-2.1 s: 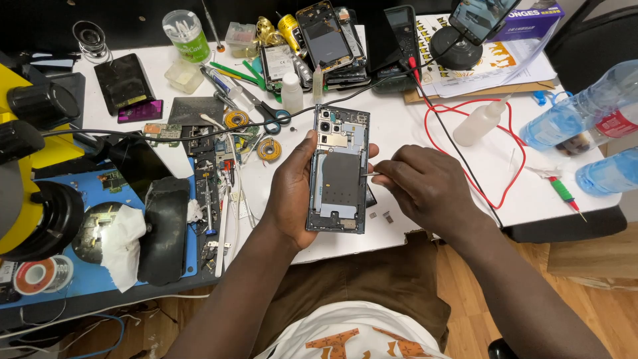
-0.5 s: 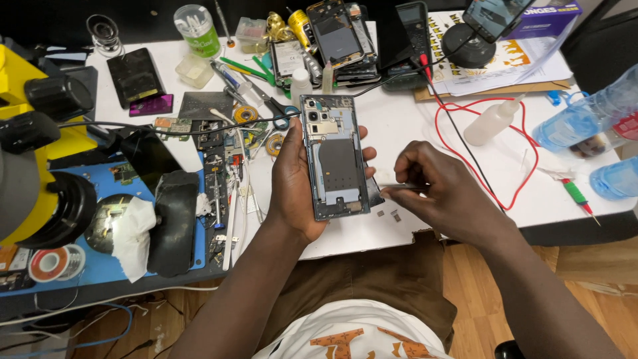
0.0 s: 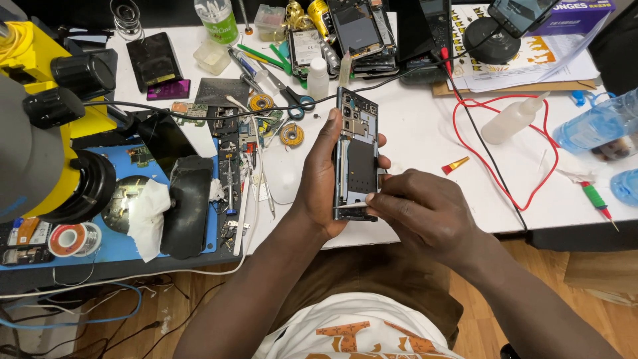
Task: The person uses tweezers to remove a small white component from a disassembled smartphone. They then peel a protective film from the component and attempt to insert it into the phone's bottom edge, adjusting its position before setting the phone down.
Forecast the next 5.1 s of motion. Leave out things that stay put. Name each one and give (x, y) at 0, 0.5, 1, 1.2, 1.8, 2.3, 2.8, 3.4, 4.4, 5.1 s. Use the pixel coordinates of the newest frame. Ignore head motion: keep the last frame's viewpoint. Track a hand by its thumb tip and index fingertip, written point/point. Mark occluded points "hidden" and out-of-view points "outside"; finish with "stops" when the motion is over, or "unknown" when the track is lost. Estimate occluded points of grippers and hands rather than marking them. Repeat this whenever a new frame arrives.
opened smartphone with exposed internals: (357, 156) (360, 157) (357, 156) (357, 156) (356, 156) (354, 156) (368, 162) (391, 183) (396, 192) (395, 192)
metal tweezers: (366, 204) (360, 216) (359, 214) (360, 213) (359, 214) (361, 214) (383, 182) (435, 134) stops
left hand: (338, 128)/(375, 135) (342, 132)/(377, 136) (340, 132)/(370, 133) (338, 130)/(366, 134) (339, 130)/(366, 135) (337, 130)/(366, 134) (354, 123)/(387, 131) (386, 135)/(429, 158) (401, 143)/(437, 170) (402, 143)/(434, 173)
right hand: (371, 204)/(363, 199) (364, 217)/(361, 209) (366, 215)/(360, 207) (367, 214)/(361, 207) (367, 215)/(357, 209) (364, 215)/(357, 201) (391, 183)/(386, 174) (445, 135)/(439, 127) (446, 140)/(437, 137) (446, 141)/(441, 137)

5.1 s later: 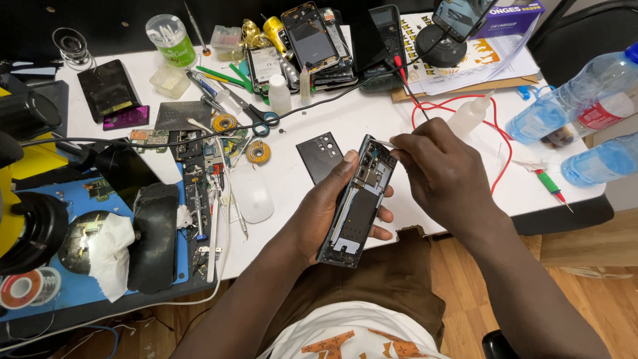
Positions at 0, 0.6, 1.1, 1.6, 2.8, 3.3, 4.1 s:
metal tweezers: (388, 145) (388, 149) (387, 150) (385, 147) (379, 149) stops
right hand: (400, 147)/(394, 144) (389, 153)/(386, 143) (388, 153)/(389, 144) (393, 148)/(386, 148) (387, 152)/(386, 150) (391, 149)/(379, 144) (390, 150)/(380, 147)

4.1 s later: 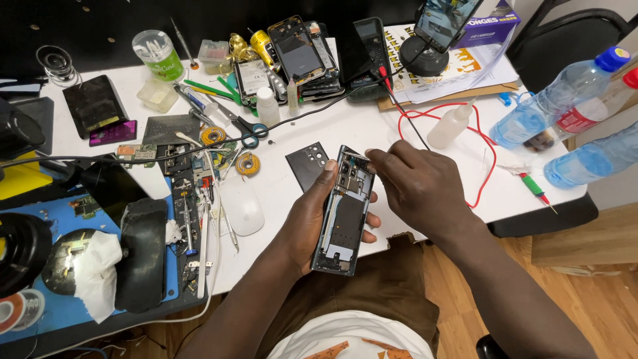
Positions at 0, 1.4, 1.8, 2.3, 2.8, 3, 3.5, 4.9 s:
metal tweezers: (363, 158) (368, 163) (354, 168) (358, 169) (353, 167) (352, 171) (345, 183) (374, 167)
right hand: (376, 159)/(366, 156) (368, 164)/(362, 158) (368, 167)/(360, 166) (370, 169)/(360, 165) (366, 165)/(356, 161) (361, 172)/(354, 165) (354, 187)/(349, 175) (371, 169)/(341, 177)

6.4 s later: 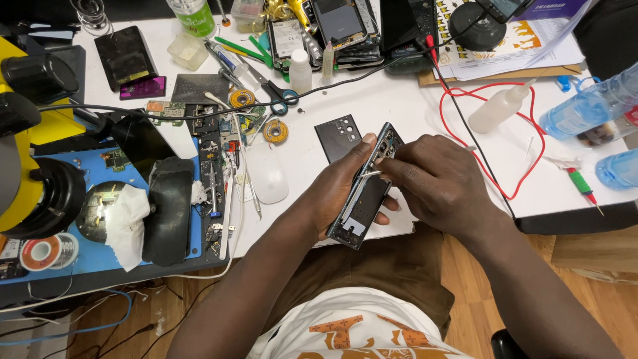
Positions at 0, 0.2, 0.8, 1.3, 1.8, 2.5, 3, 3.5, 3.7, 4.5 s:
opened smartphone with exposed internals: (365, 187) (364, 182) (335, 150) (338, 153) (341, 155) (344, 157) (336, 153) (335, 152) stops
metal tweezers: (376, 174) (381, 166) (345, 199) (341, 194) (350, 192) (346, 196) (346, 190) (341, 190) (340, 189) (346, 196)
left hand: (371, 134)/(399, 162) (370, 131)/(399, 161) (311, 106)/(357, 116) (314, 121)/(356, 126) (314, 124)/(355, 128) (315, 118)/(353, 123) (314, 121)/(348, 125) (315, 124)/(348, 126) (313, 122)/(346, 126) (310, 118)/(355, 127)
right hand: (393, 169)/(382, 163) (394, 164)/(378, 156) (353, 192)/(344, 188) (351, 194)/(340, 186) (357, 191)/(350, 186) (353, 199)/(350, 189) (355, 188)/(346, 179) (352, 191)/(345, 184) (349, 188)/(340, 181) (348, 201)/(340, 192)

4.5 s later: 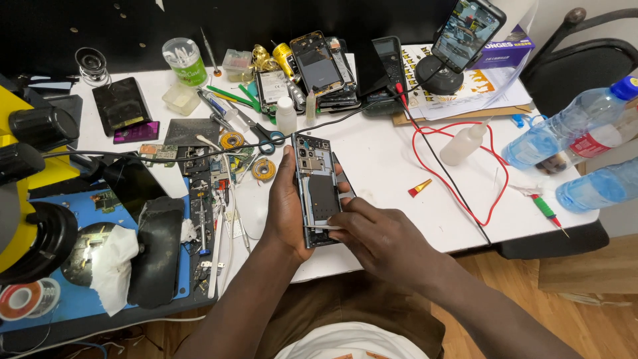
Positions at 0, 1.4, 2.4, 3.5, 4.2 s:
opened smartphone with exposed internals: (318, 189) (316, 186) (314, 186) (329, 191) (332, 193)
metal tweezers: (333, 227) (339, 228) (322, 233) (377, 177) (370, 195)
left hand: (297, 157)/(338, 164) (296, 156)/(335, 160) (293, 156)/(331, 158) (296, 144)/(354, 151) (301, 146)/(358, 155)
right hand: (335, 232)/(327, 224) (337, 231)/(333, 220) (331, 231)/(323, 225) (384, 175)/(385, 176) (373, 191)/(382, 189)

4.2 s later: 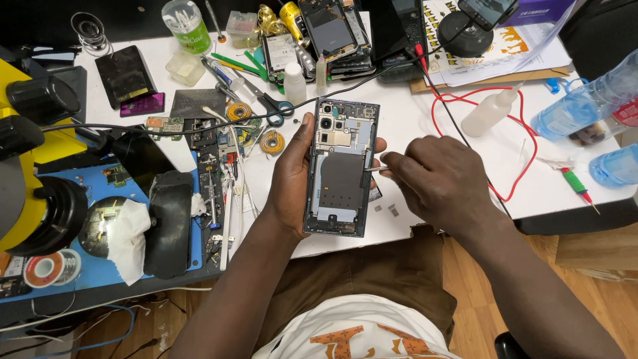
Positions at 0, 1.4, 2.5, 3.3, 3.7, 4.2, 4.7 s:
opened smartphone with exposed internals: (341, 168) (313, 181) (310, 202) (310, 197) stops
metal tweezers: (382, 170) (392, 152) (412, 162) stops
small silvery-white rectangular component: (393, 210) (393, 210) (393, 218) (382, 205) (377, 205) hidden hidden
left hand: (309, 117)/(370, 126) (320, 154)/(320, 151) (305, 181)/(282, 158) (354, 193)/(346, 176) (379, 216)/(380, 196) (360, 196)/(366, 178) (360, 196)/(365, 176)
right hand: (385, 165)/(395, 163) (404, 158)/(400, 152) (393, 217)/(392, 214) (387, 208)/(384, 213) (385, 208)/(382, 209) (378, 223)/(375, 217) (370, 244)/(373, 240)

